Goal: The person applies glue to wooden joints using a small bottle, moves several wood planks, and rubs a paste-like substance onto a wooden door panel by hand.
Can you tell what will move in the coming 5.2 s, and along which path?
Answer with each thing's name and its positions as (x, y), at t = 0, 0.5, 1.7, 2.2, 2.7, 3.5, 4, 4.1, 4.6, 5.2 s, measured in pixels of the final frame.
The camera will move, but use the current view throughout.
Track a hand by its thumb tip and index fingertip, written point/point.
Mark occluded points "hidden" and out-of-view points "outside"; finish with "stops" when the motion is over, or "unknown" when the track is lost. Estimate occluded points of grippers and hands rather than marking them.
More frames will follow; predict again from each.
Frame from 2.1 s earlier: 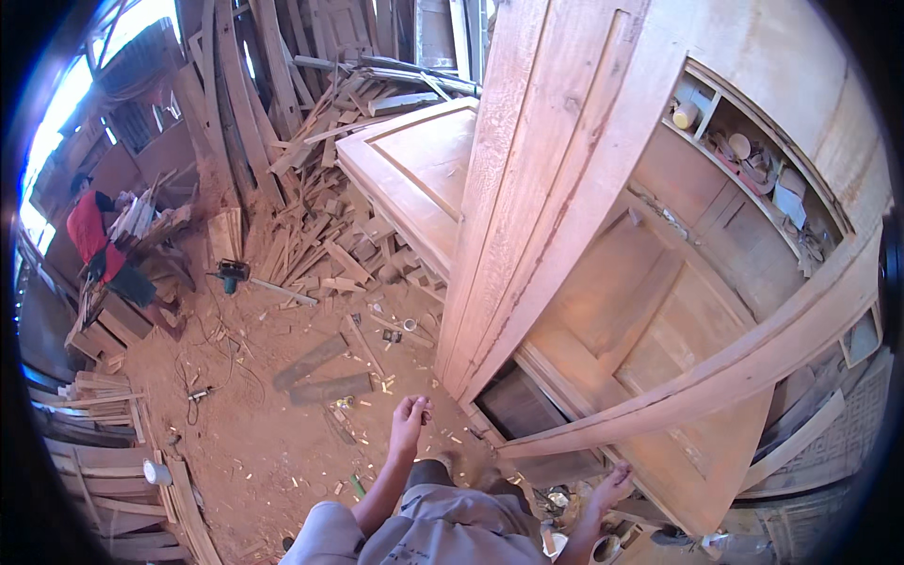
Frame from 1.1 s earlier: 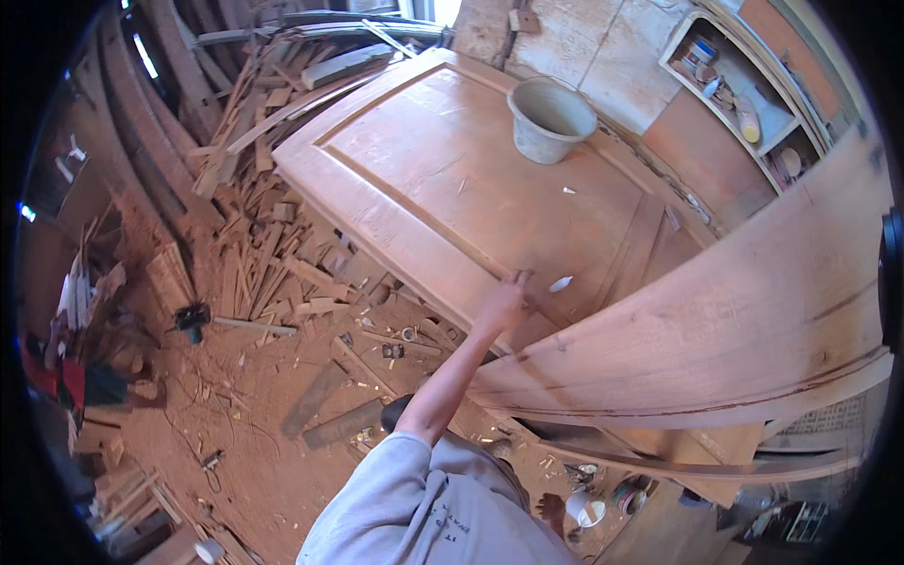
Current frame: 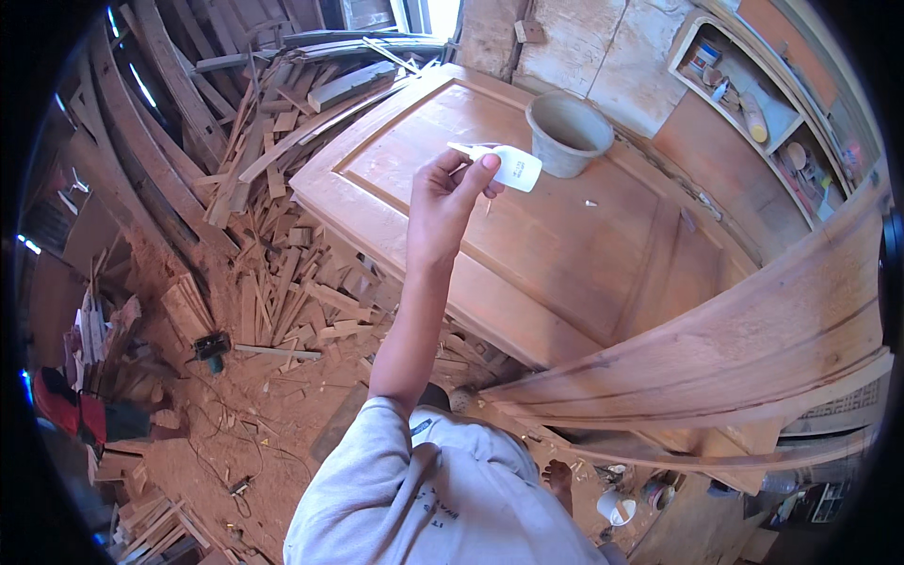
small white glue bottle: (508, 165) (460, 251) hidden hidden hidden hidden hidden hidden hidden hidden
wooden door with long rectangular opening: (720, 353) (720, 353) (720, 353) (714, 318) (746, 326) (704, 362) (737, 468) (727, 464) (723, 458) outside
left hand: (494, 158)/(499, 156) (475, 255)/(471, 245) (532, 382)/(532, 364) (584, 286)/(569, 253) (560, 323)/(557, 294) (614, 398)/(566, 306) (610, 487)/(586, 367) (583, 431)/(534, 323) (469, 467)/(479, 380) (334, 476)/(355, 432)
right hand: (552, 463)/(548, 464) (549, 454)/(545, 457) (646, 502)/(639, 499) (730, 462)/(726, 452) (731, 491)/(728, 473) (534, 473)/(534, 469) (706, 527)/(707, 506) (702, 533)/(705, 514) (697, 559)/(703, 536) unknown

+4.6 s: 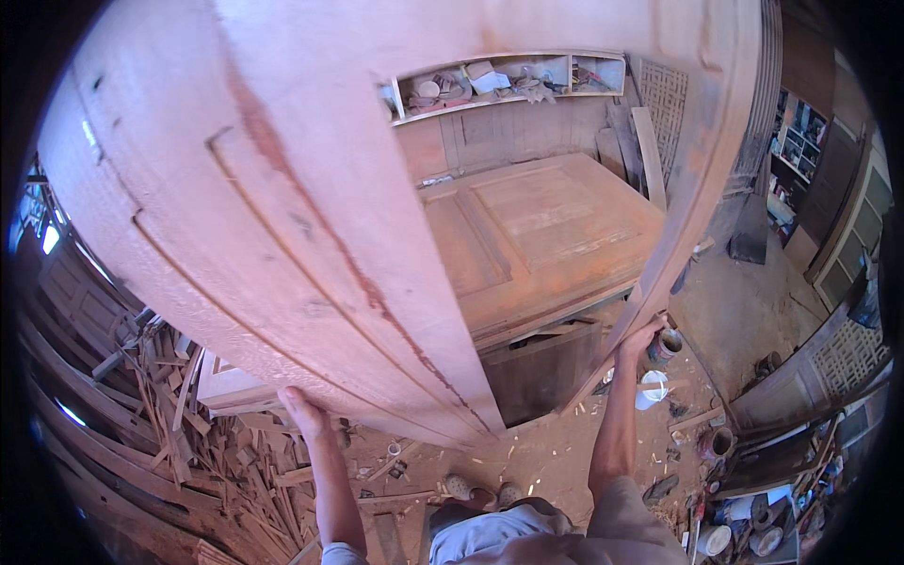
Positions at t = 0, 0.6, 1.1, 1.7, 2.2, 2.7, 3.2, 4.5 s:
wooden door with long rectangular opening: (360, 261) (341, 440) (383, 420) (383, 376) (399, 375) (395, 361) (427, 371) (406, 321)
left hand: (282, 391)/(280, 366) (300, 511)/(303, 485) unknown
right hand: (667, 319)/(654, 307) (559, 161)/(565, 193) (310, 186)/(362, 205) (320, 192)/(355, 204) (353, 235)/(374, 242) (375, 252)/(386, 247) (643, 404)/(631, 413) (567, 323)/(552, 316)

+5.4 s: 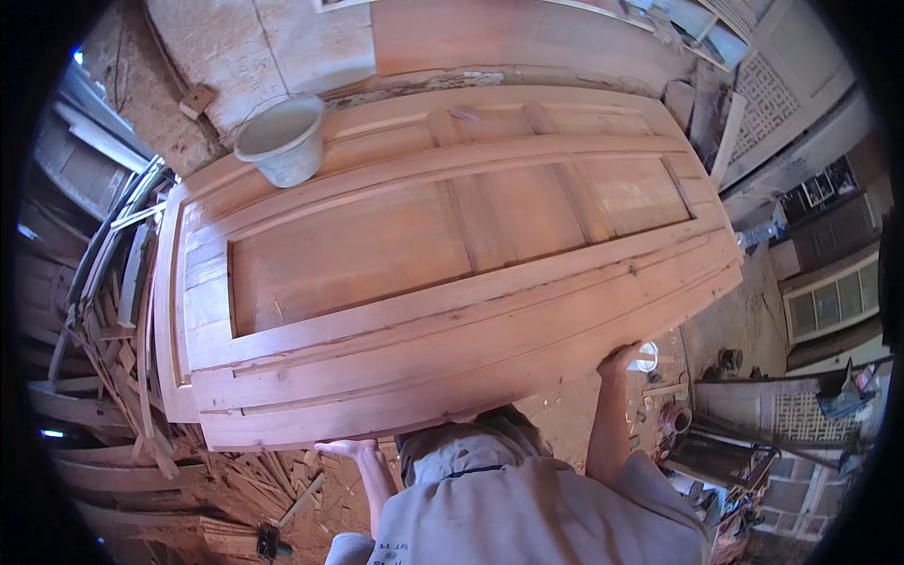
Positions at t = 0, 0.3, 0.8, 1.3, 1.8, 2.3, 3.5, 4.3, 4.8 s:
wooden door with long rectangular opening: (473, 304) (478, 296) (505, 286) (507, 287) (456, 309) (432, 314) (487, 291) (569, 270) (545, 271)
left hand: (313, 450)/(325, 414) (307, 443)/(319, 406) (303, 453)/(315, 425) (304, 450)/(316, 435) (309, 450)/(322, 430) (311, 450)/(321, 428) (358, 439)/(362, 432) (346, 428)/(355, 426) (341, 430)/(348, 432)
right hand: (643, 340)/(625, 322) (642, 342)/(621, 321) (633, 345)/(640, 340) (616, 277)/(625, 269) (613, 268)/(628, 269) (619, 285)/(636, 278) (648, 334)/(651, 334) (635, 335)/(623, 342) (630, 336)/(619, 337)

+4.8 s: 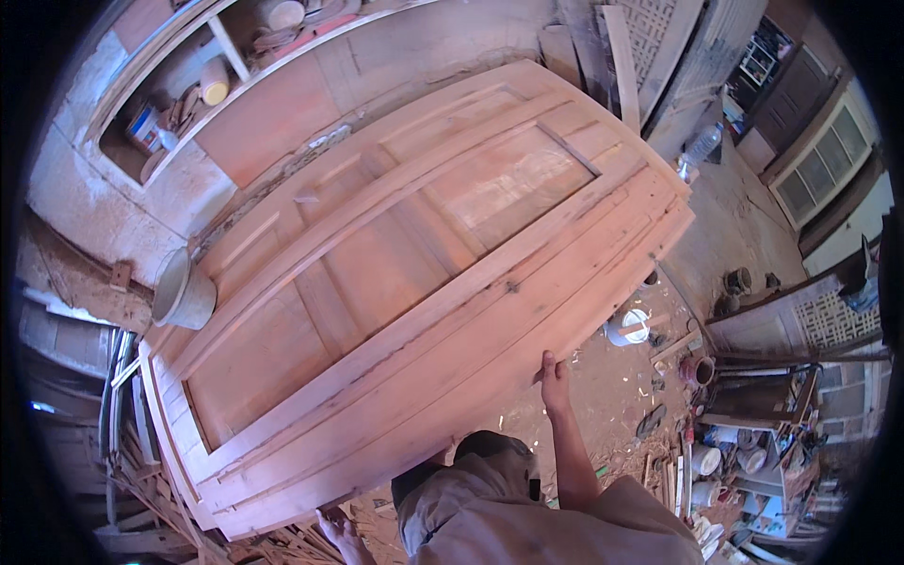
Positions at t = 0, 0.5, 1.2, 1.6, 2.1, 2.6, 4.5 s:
wooden door with long rectangular opening: (431, 318) (430, 320) (432, 325) (363, 367) (320, 398) (318, 398) (343, 391)
left hand: (313, 509)/(320, 509) (313, 507)/(321, 506) (318, 511)/(326, 504) (305, 518)/(314, 512) (278, 532)/(284, 525) (265, 534)/(271, 528) (266, 509)/(262, 502)
right hand: (549, 353)/(542, 355) (552, 354)/(544, 355) (558, 352)/(550, 355) (585, 346)/(576, 338) (557, 343)/(547, 338) (560, 343)/(553, 354) (534, 371)/(527, 380)

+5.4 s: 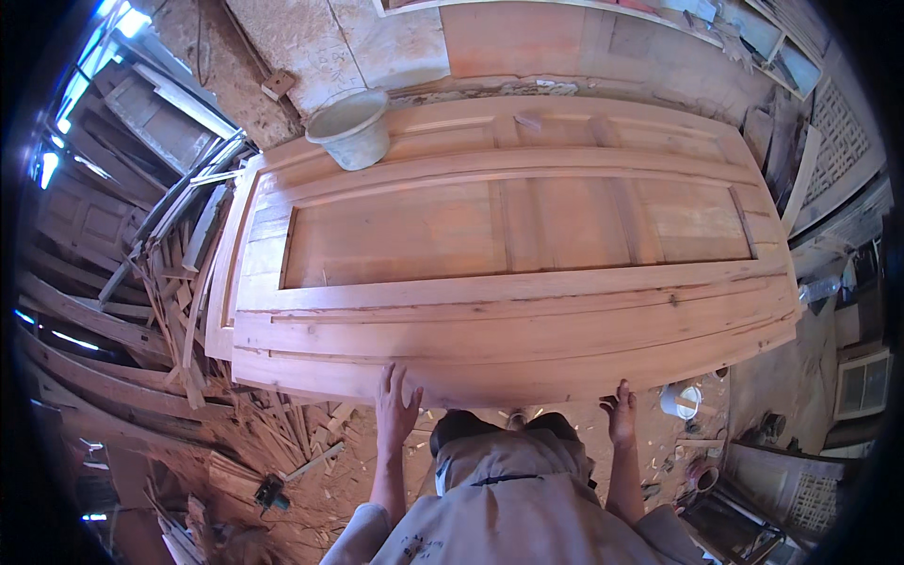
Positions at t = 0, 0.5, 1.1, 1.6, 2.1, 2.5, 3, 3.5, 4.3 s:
wooden door with long rectangular opening: (516, 292) (499, 294) (413, 300) stops
grey plastic bucket: (350, 131) (350, 131) (343, 122) (396, 101) (403, 94) (419, 102) stops
left hand: (419, 391)/(403, 370) (423, 390)/(404, 368) (393, 364)/(377, 351) (395, 374)/(384, 361) (386, 369)/(376, 355) (384, 371)/(377, 360) (396, 380)/(389, 372) (393, 382)/(387, 373) (392, 373)/(385, 363)
right hand: (627, 386)/(619, 382) (563, 402)/(569, 401) (360, 144)/(359, 127) (440, 140)/(440, 131) (435, 114)/(444, 117) (431, 112)/(437, 115) (437, 115)/(443, 117) (440, 117)/(442, 116) (449, 158)/(449, 159)

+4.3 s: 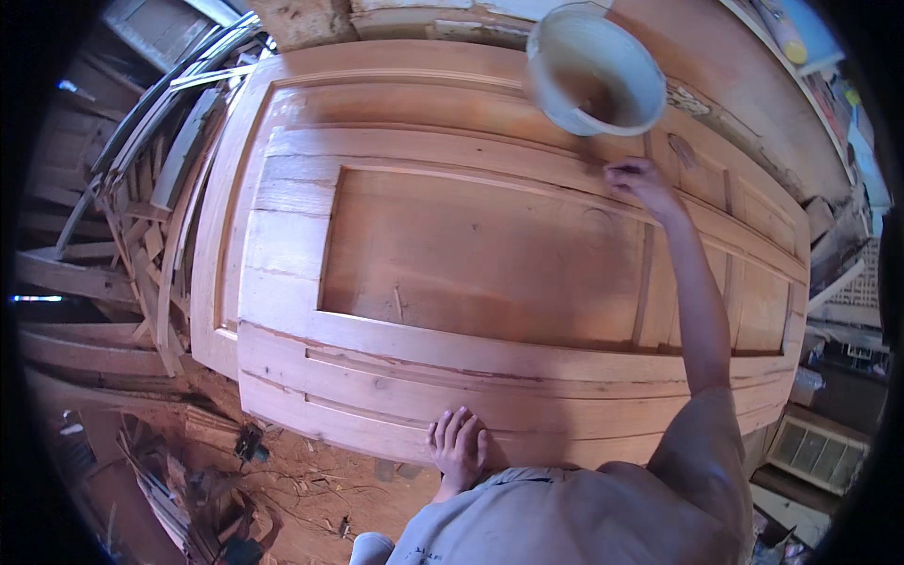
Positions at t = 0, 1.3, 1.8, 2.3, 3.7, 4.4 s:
right hand: (611, 175)/(606, 172) (568, 181)/(562, 176) (563, 182)/(552, 171) (583, 183)/(575, 170) (592, 182)/(584, 170) (572, 216)/(594, 193)

